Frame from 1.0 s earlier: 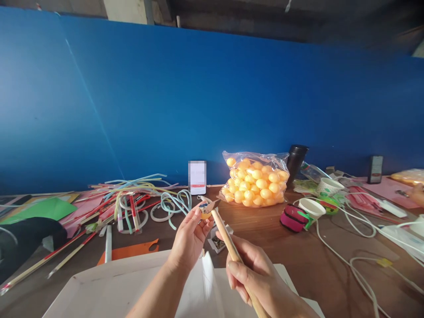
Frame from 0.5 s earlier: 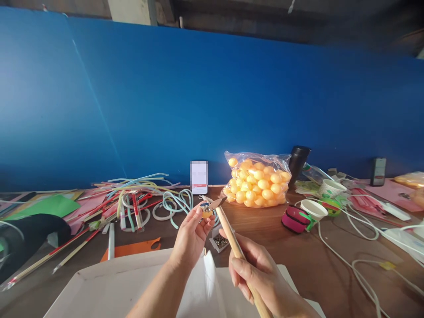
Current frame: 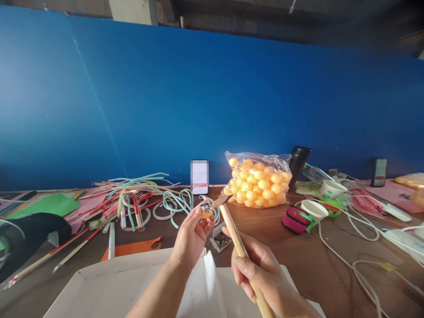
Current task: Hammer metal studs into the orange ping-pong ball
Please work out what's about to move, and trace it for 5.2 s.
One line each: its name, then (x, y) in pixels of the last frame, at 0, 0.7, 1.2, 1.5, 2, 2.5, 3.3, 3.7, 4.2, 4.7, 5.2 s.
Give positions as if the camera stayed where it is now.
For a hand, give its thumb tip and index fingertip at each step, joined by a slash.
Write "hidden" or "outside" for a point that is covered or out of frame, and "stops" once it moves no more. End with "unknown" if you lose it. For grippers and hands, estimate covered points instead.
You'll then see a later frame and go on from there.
right hand: (236, 253)/(223, 230) (229, 258)/(218, 236) (229, 256)/(218, 235) (231, 254)/(219, 233) (229, 254)/(219, 234) (230, 252)/(219, 232) (229, 257)/(219, 236) (228, 256)/(219, 235) (230, 253)/(220, 234) (235, 249)/(223, 229) (228, 255)/(218, 236)

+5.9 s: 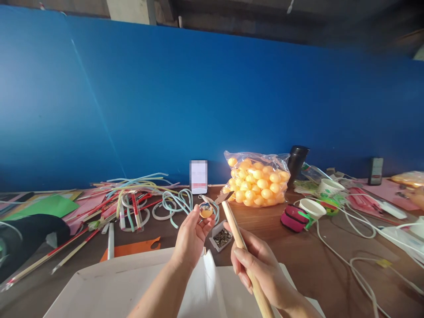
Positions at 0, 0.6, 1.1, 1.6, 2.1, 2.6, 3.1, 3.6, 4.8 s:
small wooden-handled hammer: hidden (238, 249) (240, 252) (237, 252) (235, 252) (237, 252) (238, 249) (240, 252) (264, 276)
right hand: (235, 244)/(224, 224) (228, 249)/(220, 231) (228, 253)/(219, 233) (229, 253)/(219, 233) (227, 254)/(219, 234) (229, 252)/(219, 233) (229, 253)/(218, 233) (228, 254)/(218, 233) (244, 246)/(239, 229)

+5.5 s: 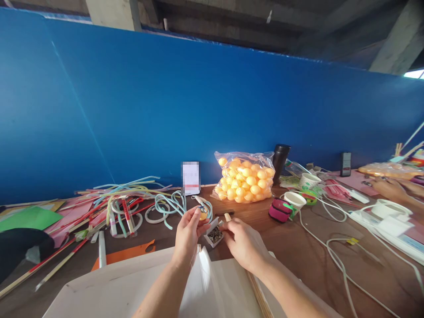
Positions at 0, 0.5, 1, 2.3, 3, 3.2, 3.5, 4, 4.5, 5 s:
orange ping-pong ball with metal studs: (202, 215) (202, 213) (202, 213) (210, 216) (211, 216) (205, 213) (205, 214) (208, 211) (211, 214) (211, 215)
left hand: (200, 208)/(200, 208) (200, 208)/(201, 207) (201, 207)/(201, 207) (208, 210)/(211, 210) (208, 211)/(211, 210) (202, 209)/(204, 208) (201, 209)/(204, 208) (202, 210)/(206, 201) (206, 212)/(210, 203) (207, 212)/(211, 204)
right hand: (226, 231)/(220, 231) (213, 230)/(212, 232) (218, 230)/(213, 232) (218, 217)/(219, 223) (218, 218)/(219, 220) (219, 215)/(222, 218) stops

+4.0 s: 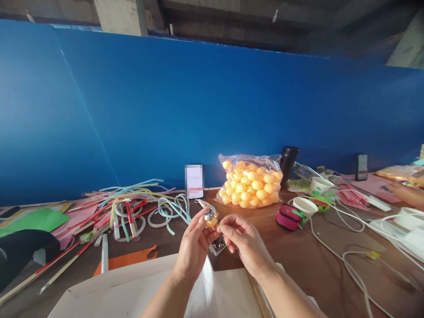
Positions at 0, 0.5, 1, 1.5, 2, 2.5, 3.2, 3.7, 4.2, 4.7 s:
left hand: (204, 217)/(209, 207) (208, 219)/(214, 209) stops

